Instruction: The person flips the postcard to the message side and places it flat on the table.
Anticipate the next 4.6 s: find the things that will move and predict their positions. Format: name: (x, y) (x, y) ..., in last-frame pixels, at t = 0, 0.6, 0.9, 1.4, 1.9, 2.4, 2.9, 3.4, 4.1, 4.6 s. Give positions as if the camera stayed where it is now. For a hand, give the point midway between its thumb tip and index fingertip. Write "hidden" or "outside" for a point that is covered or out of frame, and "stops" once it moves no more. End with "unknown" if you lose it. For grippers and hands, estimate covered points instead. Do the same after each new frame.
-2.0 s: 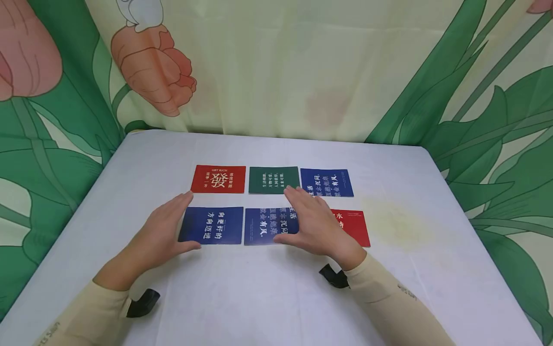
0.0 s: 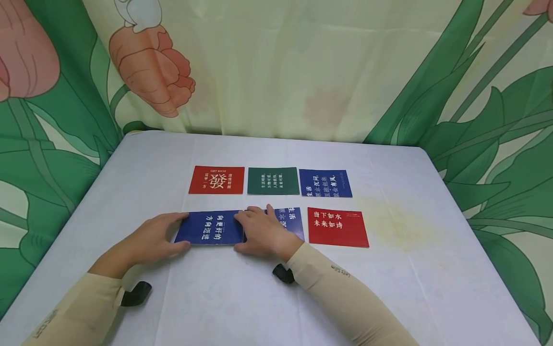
blue postcard with two lines of white text: (210, 228) (209, 224) (207, 222) (206, 214) (208, 207) (207, 210) (209, 216) (210, 222) stops
left hand: (191, 232) (190, 230) (189, 225) (177, 209) (175, 207) (177, 210) (180, 215) (184, 224) stops
right hand: (236, 232) (239, 224) (238, 217) (239, 205) (241, 205) (237, 207) (236, 214) (237, 218) stops

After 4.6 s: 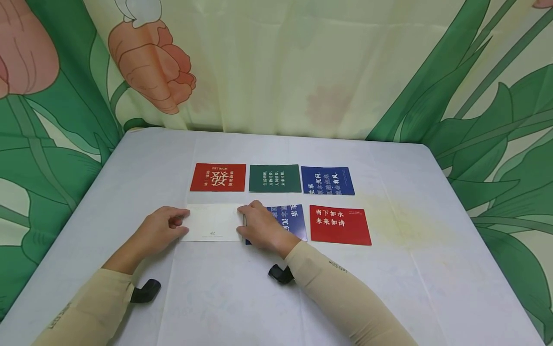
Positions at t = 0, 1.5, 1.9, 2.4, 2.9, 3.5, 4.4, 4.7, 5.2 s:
left hand: (189, 223) (224, 218) (245, 229) (252, 231) (251, 233) (250, 233) (248, 224) (248, 219) (248, 217)
right hand: (240, 219) (262, 220) (286, 225) (295, 226) (296, 229) (296, 230) (298, 223) (305, 215) (307, 212)

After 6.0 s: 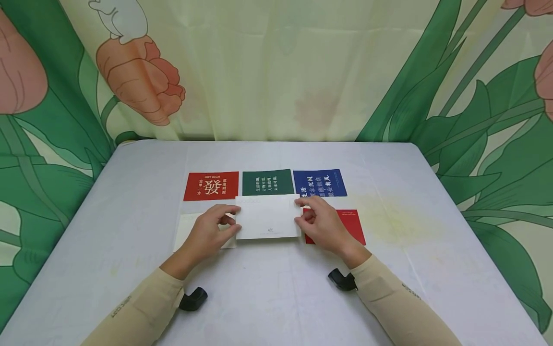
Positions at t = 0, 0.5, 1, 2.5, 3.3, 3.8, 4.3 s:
left hand: (242, 220) (244, 221) (244, 224) (245, 229) (245, 229) (253, 225) (292, 233)
right hand: (298, 213) (297, 214) (296, 218) (295, 225) (295, 226) (307, 223) (341, 226)

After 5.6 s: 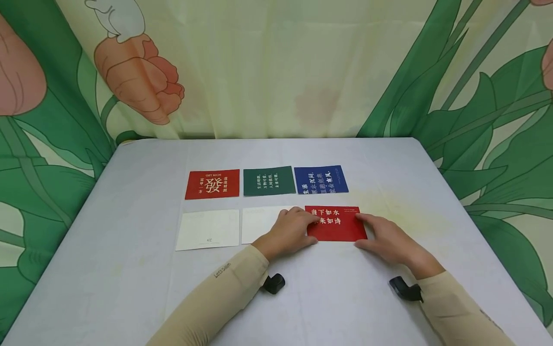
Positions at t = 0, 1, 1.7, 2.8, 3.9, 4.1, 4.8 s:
left hand: (322, 231) (323, 227) (325, 223) (313, 206) (311, 213) (310, 214) (309, 220)
right hand: (359, 230) (358, 231) (366, 221) (376, 205) (365, 211) (364, 211) (360, 217)

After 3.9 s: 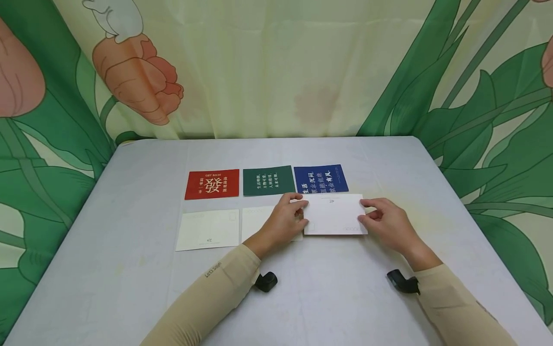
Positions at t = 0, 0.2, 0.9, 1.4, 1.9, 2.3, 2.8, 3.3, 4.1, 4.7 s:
left hand: (311, 212) (310, 214) (308, 219) (309, 220) (310, 220) (309, 219) (309, 219) (310, 214) (254, 193) (210, 189)
right hand: (365, 210) (364, 211) (360, 216) (358, 218) (357, 219) (357, 220) (357, 220) (359, 217) (321, 201) (259, 191)

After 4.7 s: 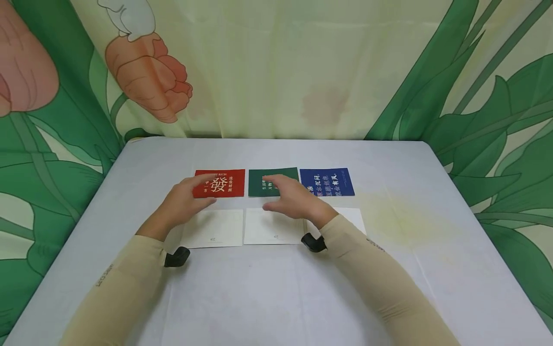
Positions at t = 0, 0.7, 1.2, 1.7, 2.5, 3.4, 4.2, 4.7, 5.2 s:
red postcard with a large character: (219, 184) (218, 183) (218, 183) (218, 186) (218, 188) (217, 187) (217, 182) (216, 179) (213, 173)
left hand: (216, 188) (206, 186) (204, 189) (203, 192) (202, 193) (201, 192) (192, 180) (187, 172) (193, 176)
right hand: (265, 192) (240, 187) (240, 187) (240, 188) (240, 194) (240, 190) (243, 176) (245, 166) (244, 163)

